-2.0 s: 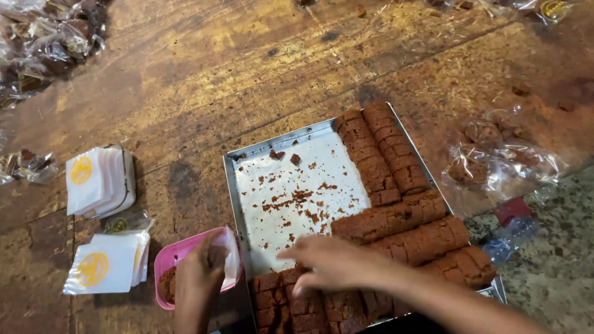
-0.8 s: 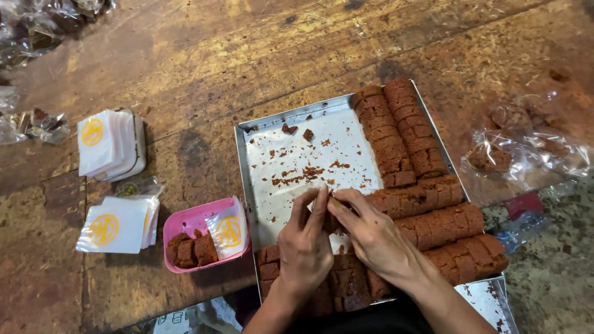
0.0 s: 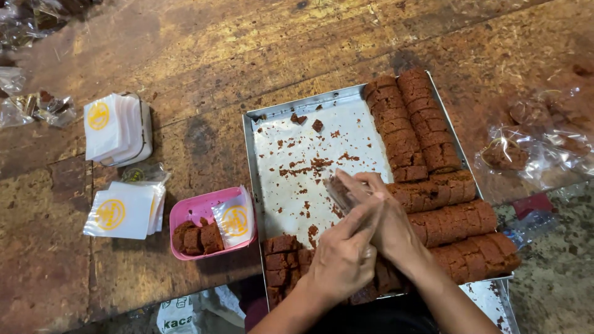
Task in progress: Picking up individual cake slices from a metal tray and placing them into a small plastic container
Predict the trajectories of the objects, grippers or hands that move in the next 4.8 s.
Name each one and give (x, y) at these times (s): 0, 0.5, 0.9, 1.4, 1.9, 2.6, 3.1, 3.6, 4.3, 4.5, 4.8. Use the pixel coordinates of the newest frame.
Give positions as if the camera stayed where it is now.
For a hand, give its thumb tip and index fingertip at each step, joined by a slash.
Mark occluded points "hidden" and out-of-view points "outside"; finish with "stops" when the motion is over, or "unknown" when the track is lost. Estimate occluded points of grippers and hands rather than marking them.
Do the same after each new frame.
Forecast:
brown cake slice: (342, 193) (409, 92) hidden hidden hidden hidden hidden hidden hidden hidden hidden
brown cake slice: hidden (315, 257) (314, 256) (320, 229) (336, 189) (345, 199) (351, 199) hidden hidden hidden hidden
brown cake slice: hidden hidden hidden (346, 255) hidden hidden hidden hidden (327, 220) (338, 207) (338, 207)
clear plastic bag with logo: (340, 190) (409, 90) hidden hidden hidden hidden hidden hidden hidden hidden hidden
clear plastic bag with logo: (234, 221) (234, 221) (249, 217) (251, 206) (313, 183) (319, 186) (348, 193) hidden hidden hidden hidden
clear plastic bag with logo: hidden hidden hidden hidden (232, 225) (232, 225) (232, 225) (243, 217) (244, 175) (309, 184) (332, 187)
left hand: (367, 239)/(383, 205) (245, 212)/(225, 177) (245, 215)/(243, 206) (250, 220)/(262, 192) (323, 218)/(319, 169) (327, 228)/(331, 180) (350, 238)/(369, 207) (245, 217)/(241, 200) (278, 223)/(284, 195) (320, 233)/(316, 184) (338, 225)/(346, 195)
right hand: (349, 188)/(346, 181) (431, 112)/(431, 102) (298, 270)/(300, 234) (324, 217)/(314, 203) (344, 216)/(355, 192) (346, 221)/(348, 188) (350, 211)/(342, 179) (340, 223)/(314, 183) (342, 245)/(324, 198) (337, 233)/(343, 194) (344, 218)/(335, 185)

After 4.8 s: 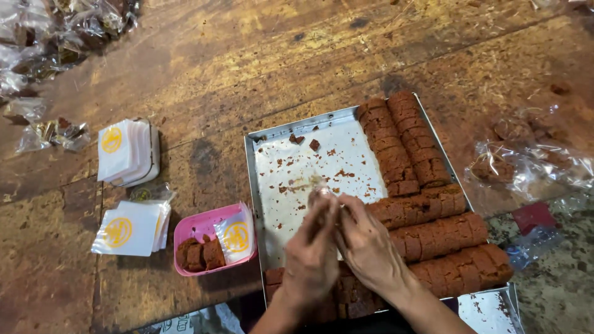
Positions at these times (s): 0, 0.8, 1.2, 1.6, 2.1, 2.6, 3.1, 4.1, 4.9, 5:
brown cake slice: hidden hidden hidden (281, 297) (343, 166) (352, 181) (338, 204) hidden hidden hidden
brown cake slice: hidden hidden hidden hidden (329, 176) (314, 163) (314, 163) (344, 161) (340, 186) (334, 187)
brown cake slice: (275, 276) (275, 276) (293, 236) (304, 213) (312, 193) (304, 188) stops
clear plastic bag with logo: (234, 236) (241, 229) (241, 231) (242, 231) (241, 229) (262, 190) (311, 184) hidden hidden hidden
clear plastic bag with logo: hidden hidden hidden hidden hidden (230, 232) (230, 232) (242, 227) (318, 176) (325, 174)
left hand: (330, 232)/(335, 203) (245, 223)/(235, 221) (227, 235)/(243, 210) (227, 237)/(243, 211) (246, 230)/(241, 216) (287, 215)/(291, 181) (334, 218)/(332, 178) (236, 227)/(229, 227) (335, 222)/(335, 175) (329, 224)/(338, 174)
right hand: (337, 227)/(327, 195) (290, 315)/(290, 263) (284, 321)/(261, 289) (279, 319)/(264, 284) (334, 170)/(332, 148) (367, 183)/(351, 170) (343, 222)/(344, 196) (353, 180)/(338, 141) (344, 221)/(362, 187) (345, 223)/(352, 199)

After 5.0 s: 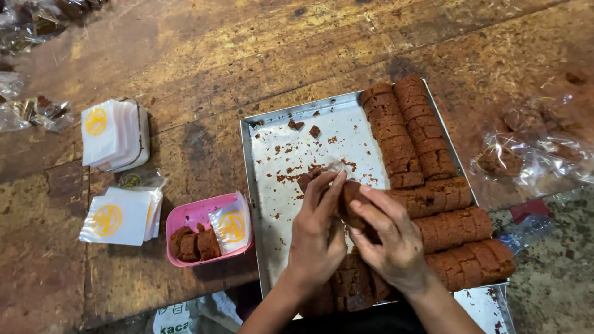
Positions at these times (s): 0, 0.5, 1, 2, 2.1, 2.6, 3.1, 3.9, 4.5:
brown cake slice: (352, 202) (347, 189) hidden hidden hidden hidden hidden hidden hidden
brown cake slice: (320, 185) (320, 185) (320, 185) (351, 207) (347, 209) (353, 199) hidden hidden hidden
brown cake slice: (305, 182) (305, 182) (305, 182) (305, 182) (305, 182) (305, 182) (305, 182) (335, 231) (349, 217)
clear plastic bag with logo: (332, 174) (350, 184) hidden hidden hidden hidden hidden hidden hidden
clear plastic bag with logo: (230, 226) (230, 226) (239, 224) (323, 178) (328, 178) (355, 197) hidden hidden hidden
clear plastic bag with logo: hidden hidden hidden (231, 228) (231, 228) (231, 228) (242, 222) (299, 195) (345, 211)
left hand: (333, 226)/(346, 173) (362, 229)/(372, 207) (244, 227)/(237, 202) (333, 232)/(333, 181) (333, 228)/(337, 183) (360, 246)/(378, 225) (239, 223)/(234, 193) (309, 231)/(313, 196) (340, 246)/(353, 230)
right hand: (350, 224)/(360, 201) (355, 204)/(355, 190) (349, 170)/(343, 134) (340, 231)/(364, 197) (343, 234)/(353, 207) (359, 215)/(352, 182) (346, 151)/(343, 119) (342, 256)/(333, 205) (358, 213)/(353, 210)

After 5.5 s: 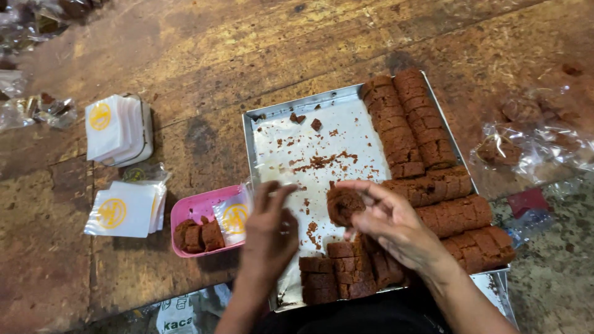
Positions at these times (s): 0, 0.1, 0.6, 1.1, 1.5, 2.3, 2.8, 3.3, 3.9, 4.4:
brown cake slice: (344, 206) (342, 218) (354, 195) hidden hidden hidden hidden hidden hidden hidden
brown cake slice: (341, 250) (341, 250) (341, 250) (341, 250) (343, 235) (357, 200) (353, 206) (527, 46) hidden hidden
brown cake slice: hidden hidden hidden (318, 295) (318, 295) (318, 295) (318, 295) (318, 295) (315, 269) (360, 155)
brown cake slice: hidden hidden hidden (317, 279) (317, 279) (317, 279) (317, 279) (317, 279) (314, 258) (349, 157)
brown cake slice: hidden hidden hidden (315, 265) (315, 265) (315, 265) (315, 265) (315, 265) (313, 247) (336, 160)
clear plastic bag with logo: (265, 178) (313, 177) (351, 188) hidden hidden hidden hidden hidden hidden hidden
clear plastic bag with logo: (233, 219) (233, 219) (233, 219) (241, 210) (240, 214) (325, 177) (337, 174) (528, 36) hidden hidden
left hand: (285, 214)/(297, 188) (322, 218)/(325, 181) (351, 231)/(365, 208) (242, 217)/(238, 191) (226, 222)/(235, 204) (338, 219)/(344, 177) (358, 215)/(358, 182) (229, 207)/(234, 173) (236, 206)/(245, 193) (242, 211)/(245, 197)
right hand: (355, 220)/(338, 183) (346, 242)/(339, 195) (361, 203)/(351, 183) (352, 262)/(335, 232) (347, 236)/(337, 230) (351, 223)/(356, 182) (366, 210)/(347, 179) (517, 59)/(519, 46) (316, 264)/(299, 245) (362, 168)/(351, 140)

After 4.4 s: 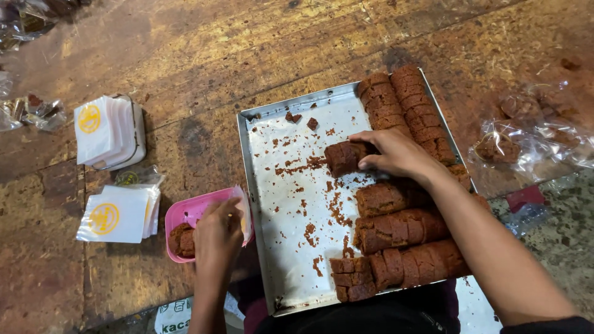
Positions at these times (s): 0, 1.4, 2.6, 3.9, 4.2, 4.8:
brown cake slice: (358, 155) (511, 22) hidden hidden hidden hidden
brown cake slice: (347, 158) (349, 157) (333, 204) hidden hidden hidden
brown cake slice: (334, 161) (335, 161) (335, 161) (343, 184) (334, 211) (344, 212)
clear plastic bag with logo: (239, 212) (513, 10) hidden hidden hidden hidden
clear plastic bag with logo: hidden (237, 219) (305, 177) hidden hidden hidden
clear plastic bag with logo: hidden hidden (227, 222) (232, 212) (249, 191) (321, 178)
left hand: (238, 214)/(242, 200) (226, 218)/(228, 179) (324, 211)/(326, 172) (238, 214)/(231, 218) (267, 221)/(283, 189) (331, 227)/(342, 188)
right hand: (361, 169)/(349, 140) (488, 78)/(506, 32) (341, 220)/(331, 190) (349, 188)/(347, 162) (354, 236)/(332, 186) (355, 221)/(342, 202)

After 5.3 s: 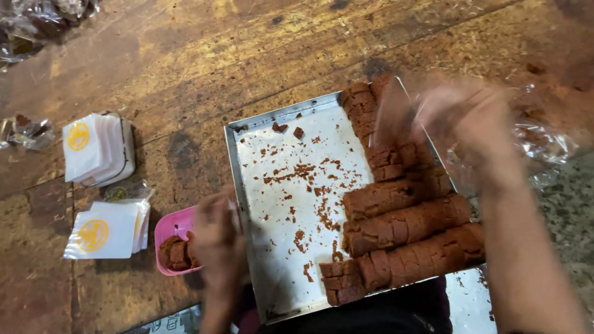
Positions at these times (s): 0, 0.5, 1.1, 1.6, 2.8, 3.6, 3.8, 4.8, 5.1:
brown cake slice: (344, 295) (337, 295) (336, 159) (327, 209) (331, 188) hidden hidden hidden hidden
brown cake slice: hidden hidden (327, 164) (325, 168) (325, 168) (337, 168) (344, 173) (325, 214) (358, 185)
brown cake slice: hidden hidden (319, 169) (316, 161) (316, 161) (325, 166) (334, 173) (301, 185) (301, 185)
clear plastic bag with logo: (222, 231) (227, 230) (225, 227) (269, 186) (326, 183) hidden hidden hidden hidden
clear plastic bag with logo: hidden hidden hidden (215, 232) (215, 232) (224, 223) (224, 223) (307, 185) (356, 181)
left hand: (235, 231)/(234, 191) (227, 223)/(215, 224) (229, 227)/(230, 222) (287, 220)/(283, 180) (330, 234)/(344, 203) (226, 235)/(225, 218) (223, 235)/(221, 225) (323, 217)/(328, 183) (292, 219)/(291, 210)
right hand: (412, 116)/(415, 112) (355, 307)/(323, 289) (339, 166)/(324, 141) (341, 229)/(321, 180) (342, 199)/(336, 194) (346, 173)/(325, 155) (354, 177)/(338, 159) (330, 218)/(324, 196) (374, 170)/(362, 168)

